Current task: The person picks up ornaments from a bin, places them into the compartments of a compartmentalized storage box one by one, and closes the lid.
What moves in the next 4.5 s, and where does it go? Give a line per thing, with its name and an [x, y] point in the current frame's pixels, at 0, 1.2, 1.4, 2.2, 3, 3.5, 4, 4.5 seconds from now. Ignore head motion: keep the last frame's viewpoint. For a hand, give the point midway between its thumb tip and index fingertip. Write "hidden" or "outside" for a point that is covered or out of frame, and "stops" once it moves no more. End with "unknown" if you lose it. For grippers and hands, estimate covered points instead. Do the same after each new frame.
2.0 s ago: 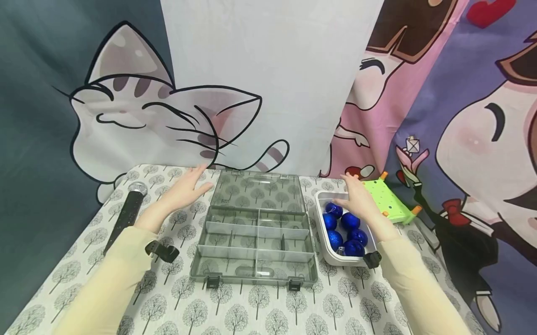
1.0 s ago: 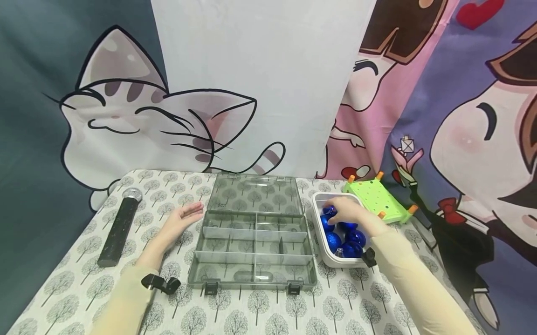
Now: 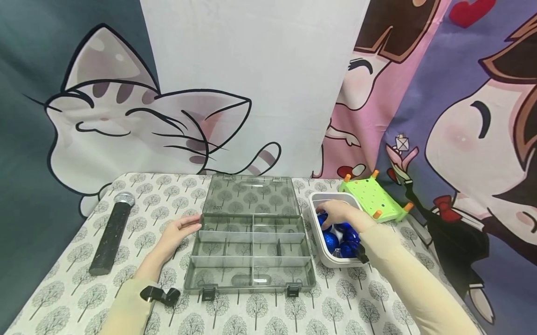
blue satin ball ornament: [323, 221] [323, 220] [324, 217] [325, 197] [280, 179] [247, 187] [232, 203] [228, 216]
right hand: [319, 222] [319, 223] [320, 220] [322, 196] [277, 178] [244, 185] [227, 203] [223, 217]

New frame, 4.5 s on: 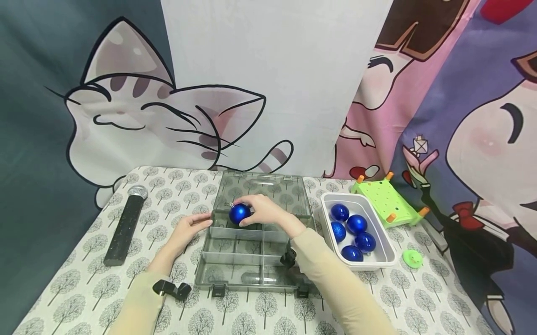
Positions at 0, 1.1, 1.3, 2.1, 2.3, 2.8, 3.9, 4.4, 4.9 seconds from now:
right hand: [234, 214] [232, 220] [233, 220] [244, 201] [255, 191] [298, 184] [341, 202] [341, 206] [341, 208]

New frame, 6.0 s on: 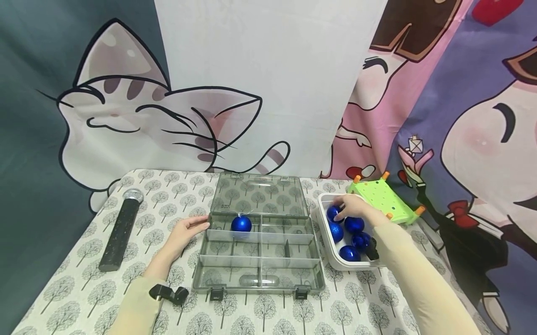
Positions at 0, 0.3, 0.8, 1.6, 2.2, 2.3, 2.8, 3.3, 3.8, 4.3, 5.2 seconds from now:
glossy blue ball ornament: [335, 214] [334, 214] [334, 214] [337, 204] [321, 192] [316, 191] [290, 203] [283, 215] [283, 221] stops
right hand: [333, 213] [332, 214] [331, 215] [336, 205] [320, 190] [315, 190] [289, 203] [279, 215] [280, 221] [280, 225] [280, 227]

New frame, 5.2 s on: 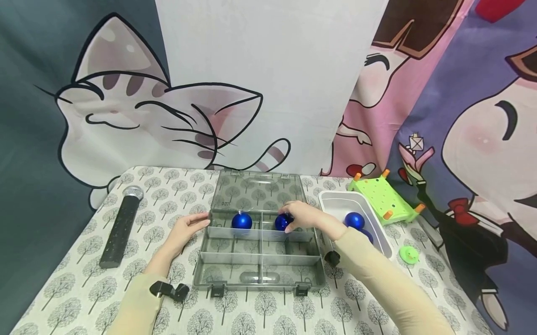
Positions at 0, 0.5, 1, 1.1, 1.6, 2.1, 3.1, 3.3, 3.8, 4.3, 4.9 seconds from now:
blue satin ball ornament: [354, 221] [354, 221] [354, 221] [354, 221] [354, 221] [354, 221] [355, 221] [355, 222] [353, 220] [353, 219] [353, 210]
right hand: [281, 224] [285, 216] [315, 197] [321, 197] [342, 205] [349, 212] [351, 218] [350, 220] [349, 222] [349, 222] [350, 214]

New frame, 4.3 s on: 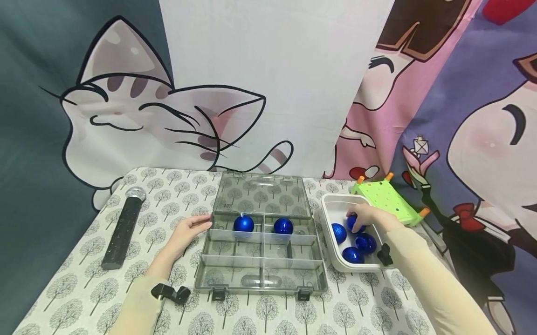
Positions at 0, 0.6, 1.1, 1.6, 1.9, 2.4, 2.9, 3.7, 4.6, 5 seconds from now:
blue satin ball ornament: [356, 222] [356, 213] [352, 198] [337, 183] [321, 179] [289, 174] [251, 189] [222, 213] [220, 235] [220, 236]
right hand: [352, 226] [353, 217] [348, 198] [333, 182] [317, 178] [284, 173] [244, 189] [215, 215] [212, 238] [211, 239]

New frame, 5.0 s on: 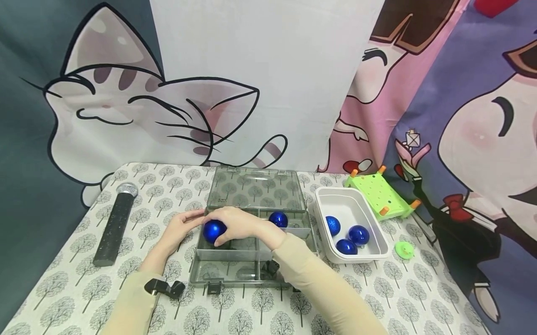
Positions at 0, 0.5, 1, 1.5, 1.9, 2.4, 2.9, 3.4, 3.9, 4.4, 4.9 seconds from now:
right hand: [206, 235] [205, 239] [208, 241] [211, 242] [212, 243] [214, 234] [238, 210] [288, 183] [324, 198] [333, 212] [332, 219]

